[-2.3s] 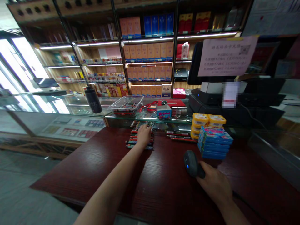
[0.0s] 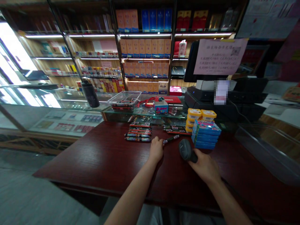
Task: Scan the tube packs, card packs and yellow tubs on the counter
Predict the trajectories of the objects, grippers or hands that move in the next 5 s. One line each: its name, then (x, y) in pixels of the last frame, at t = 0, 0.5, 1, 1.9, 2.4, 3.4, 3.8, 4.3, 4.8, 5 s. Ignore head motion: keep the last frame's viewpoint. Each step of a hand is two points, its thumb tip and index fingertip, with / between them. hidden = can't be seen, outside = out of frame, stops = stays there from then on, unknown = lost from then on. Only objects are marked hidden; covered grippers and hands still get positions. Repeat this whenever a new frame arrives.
dark tube pack: (171, 139) (160, 131) (140, 126) hidden hidden hidden hidden hidden hidden hidden
dark tube pack: hidden hidden hidden (177, 131) (174, 138) (169, 135) (170, 136) (148, 127) (141, 128) (142, 129)
left hand: (162, 145)/(164, 143) (148, 135)/(152, 131) (130, 130)/(134, 126) (171, 135)/(173, 132) (167, 143)/(167, 143) (164, 141)/(164, 143) (163, 142)/(164, 140) (138, 131)/(141, 127) (132, 132)/(135, 129) (136, 133)/(137, 129)

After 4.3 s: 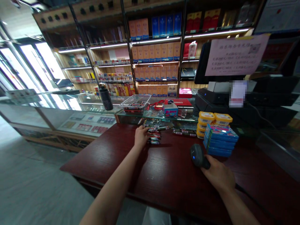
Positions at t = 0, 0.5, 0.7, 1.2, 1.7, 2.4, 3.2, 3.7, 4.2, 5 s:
dark tube pack: (157, 129) (151, 130) (152, 131) hidden hidden hidden hidden hidden hidden hidden
dark tube pack: (184, 133) (184, 133) (184, 133) (184, 133) (186, 134) (180, 140) (180, 140) (183, 140) (168, 134) (152, 134)
left hand: (148, 133)/(151, 129) (142, 134)/(145, 130) (145, 135)/(147, 131) (164, 133)/(166, 128) (176, 136)/(177, 135) (172, 145)/(174, 143) (173, 146)/(174, 144) (179, 146)/(178, 143) (162, 138)/(165, 136) (146, 137)/(148, 133)

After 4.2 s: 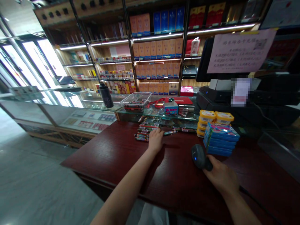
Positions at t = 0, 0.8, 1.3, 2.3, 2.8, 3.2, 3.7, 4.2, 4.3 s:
black handheld barcode scanner: (200, 157) (199, 157) (199, 155) (198, 155) (199, 154) (197, 154) (196, 151) (194, 156) (193, 155)
dark tube pack: (168, 133) (152, 132) hidden hidden hidden hidden hidden hidden hidden
red and black tube pack: hidden hidden hidden (181, 140) (179, 141) (179, 140) (179, 138) (170, 124) (161, 120)
left hand: (161, 136)/(165, 134) (145, 135)/(147, 130) (165, 132)/(169, 128) (174, 141)/(175, 141) (172, 146)/(173, 144) (172, 145)/(172, 144) (171, 144)/(172, 142) (160, 130)/(161, 126) (153, 124)/(155, 121)
right hand: (205, 164)/(205, 160) (205, 163)/(205, 159) (204, 163)/(204, 159) (205, 163)/(204, 158) (202, 162)/(203, 159) (194, 163)/(197, 161) (198, 159)/(201, 158) (200, 161)/(199, 158) (199, 161)/(199, 157)

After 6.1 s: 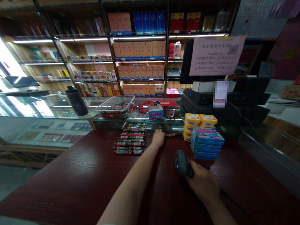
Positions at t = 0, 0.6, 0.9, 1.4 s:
black handheld barcode scanner: (182, 163) (183, 164) (184, 167) (187, 171)
red and black tube pack: (172, 134) (167, 150) stops
left hand: (164, 137)/(164, 137) (158, 157)/(158, 157) stops
right hand: (189, 171)/(188, 165) (190, 173)/(189, 167) (188, 177)/(188, 173) (185, 183)/(186, 176)

